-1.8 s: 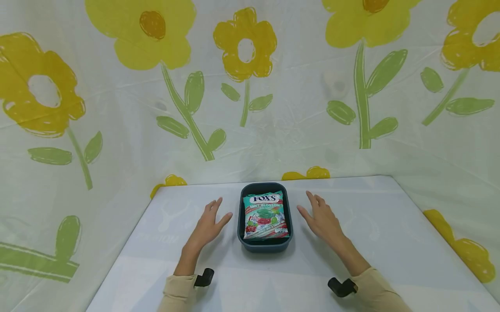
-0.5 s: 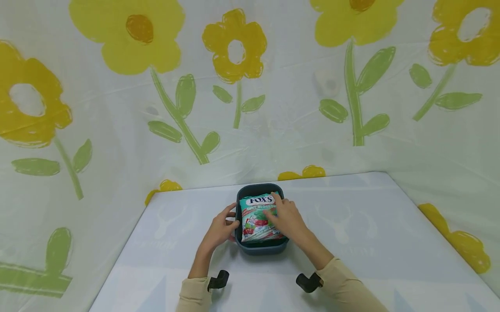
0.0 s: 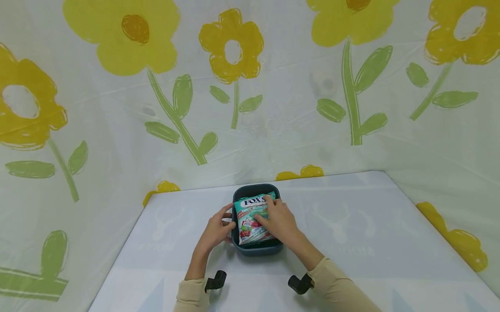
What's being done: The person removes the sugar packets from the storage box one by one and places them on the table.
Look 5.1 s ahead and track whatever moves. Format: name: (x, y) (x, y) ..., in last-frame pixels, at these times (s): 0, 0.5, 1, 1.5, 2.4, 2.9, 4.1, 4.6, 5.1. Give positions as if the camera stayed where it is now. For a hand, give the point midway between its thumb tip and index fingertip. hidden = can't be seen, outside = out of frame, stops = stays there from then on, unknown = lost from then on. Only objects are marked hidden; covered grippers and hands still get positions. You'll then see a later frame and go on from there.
teal Fox's mint candy packet: (255, 219) (251, 219) (249, 219) (251, 219) (251, 217) (255, 212) (281, 201) (291, 198) (296, 197)
right hand: (258, 208) (253, 208) (251, 207) (251, 205) (251, 201) (258, 196) (288, 185) (298, 184) (305, 183)

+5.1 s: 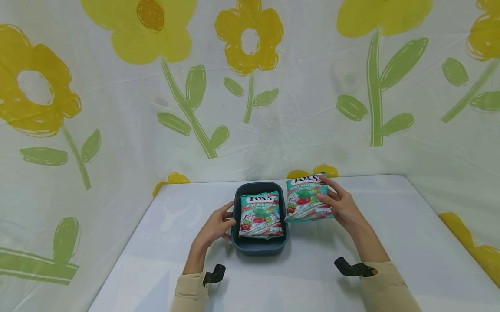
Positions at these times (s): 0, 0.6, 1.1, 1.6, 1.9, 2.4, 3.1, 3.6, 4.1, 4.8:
teal Fox's mint candy packet: (309, 198) (311, 200) (308, 203) (307, 204) (306, 204) (307, 206) stops
right hand: (319, 185) (320, 187) (315, 190) (313, 192) (313, 191) (311, 194) (311, 200) (312, 203) (312, 208) (312, 209)

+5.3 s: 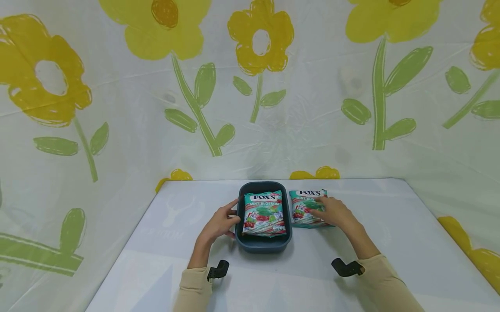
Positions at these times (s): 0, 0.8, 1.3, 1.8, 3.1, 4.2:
right hand: (313, 208) (297, 203) (281, 204) (273, 203) (258, 208) (258, 208)

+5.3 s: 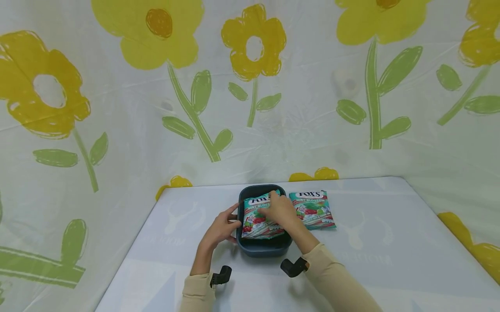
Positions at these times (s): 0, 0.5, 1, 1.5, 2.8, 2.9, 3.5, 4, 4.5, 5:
teal Fox's mint candy packet: (263, 217) (262, 216) (261, 216) (261, 216) (260, 215) (260, 214) (260, 215) (262, 213) (266, 210) (271, 207)
right hand: (263, 204) (264, 199) (263, 200) (262, 199) (262, 201) (263, 201) (264, 199) (266, 198) (269, 194) (275, 191)

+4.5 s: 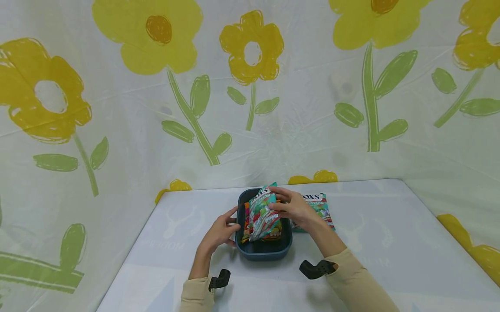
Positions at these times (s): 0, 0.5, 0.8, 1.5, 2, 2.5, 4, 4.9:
teal Fox's mint candy packet: (265, 212) (270, 210) (274, 207) (289, 203) (303, 202) (315, 202) (343, 205) (345, 207)
right hand: (268, 197) (274, 194) (278, 192) (294, 187) (308, 186) (324, 187) (354, 193) (356, 194)

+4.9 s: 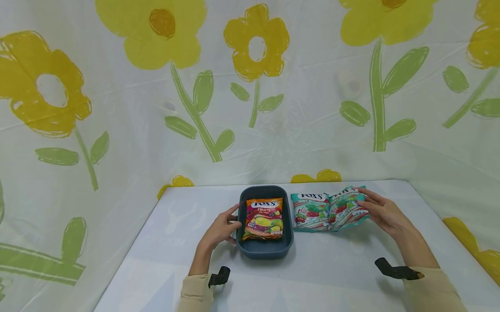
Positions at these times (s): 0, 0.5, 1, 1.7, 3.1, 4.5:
right hand: (360, 195) (360, 195) (360, 197) (359, 204) (362, 212) (348, 212)

